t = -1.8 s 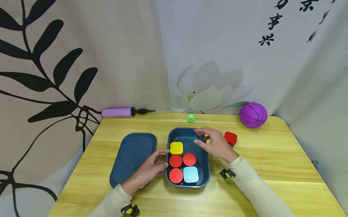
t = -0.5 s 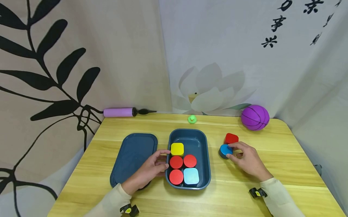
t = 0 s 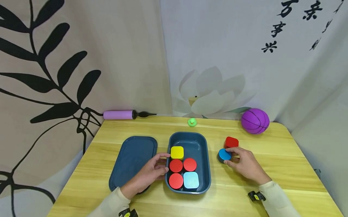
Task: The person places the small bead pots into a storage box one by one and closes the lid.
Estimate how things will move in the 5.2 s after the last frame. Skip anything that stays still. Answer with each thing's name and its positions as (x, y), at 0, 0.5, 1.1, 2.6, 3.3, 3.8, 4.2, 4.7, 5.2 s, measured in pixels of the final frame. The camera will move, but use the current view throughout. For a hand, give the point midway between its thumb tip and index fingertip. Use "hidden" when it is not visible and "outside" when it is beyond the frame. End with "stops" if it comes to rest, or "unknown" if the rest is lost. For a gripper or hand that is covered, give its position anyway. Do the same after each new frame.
round blue bead pot: (224, 156) (220, 150) (209, 142) (190, 152) stops
right hand: (222, 156) (217, 150) (205, 143) (185, 151) (186, 147) (197, 140) (215, 134) (226, 137) (229, 142)

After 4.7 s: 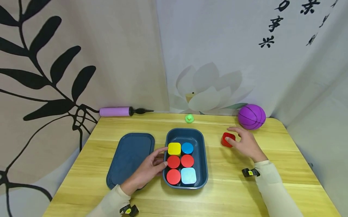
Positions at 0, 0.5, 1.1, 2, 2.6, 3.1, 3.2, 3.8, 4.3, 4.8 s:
square red bead pot: (228, 140) (228, 140) (224, 136) (206, 130) (188, 133) (182, 134) (181, 135) stops
right hand: (223, 133) (226, 138) (223, 135) (205, 130) (186, 133) (179, 135) (178, 136) (177, 139) (179, 136) (172, 140)

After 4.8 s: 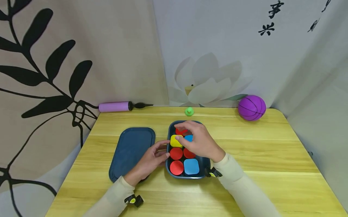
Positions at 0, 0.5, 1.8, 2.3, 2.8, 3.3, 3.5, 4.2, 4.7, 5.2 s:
dark blue storage box lid: (133, 154) (133, 154) (133, 155) (129, 157) (123, 156) (126, 154) (131, 152) (154, 146) (170, 144) (182, 135)
left hand: (166, 147) (144, 147) (110, 158) (107, 158) (102, 157) (102, 158) (106, 158) (127, 152) (144, 150) (157, 148)
right hand: (172, 133) (151, 141) (146, 155) (145, 155) (139, 157) (144, 153) (149, 150) (171, 137) (187, 126) (199, 119)

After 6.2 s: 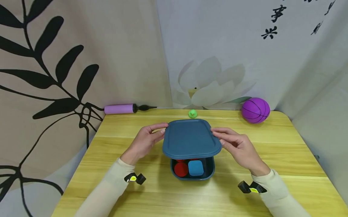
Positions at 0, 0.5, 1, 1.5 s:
dark blue storage box lid: (191, 139) (193, 144) (193, 148) (192, 150)
left hand: (163, 128) (166, 127) (169, 131) (170, 134)
right hand: (213, 137) (212, 146) (209, 149) (207, 152)

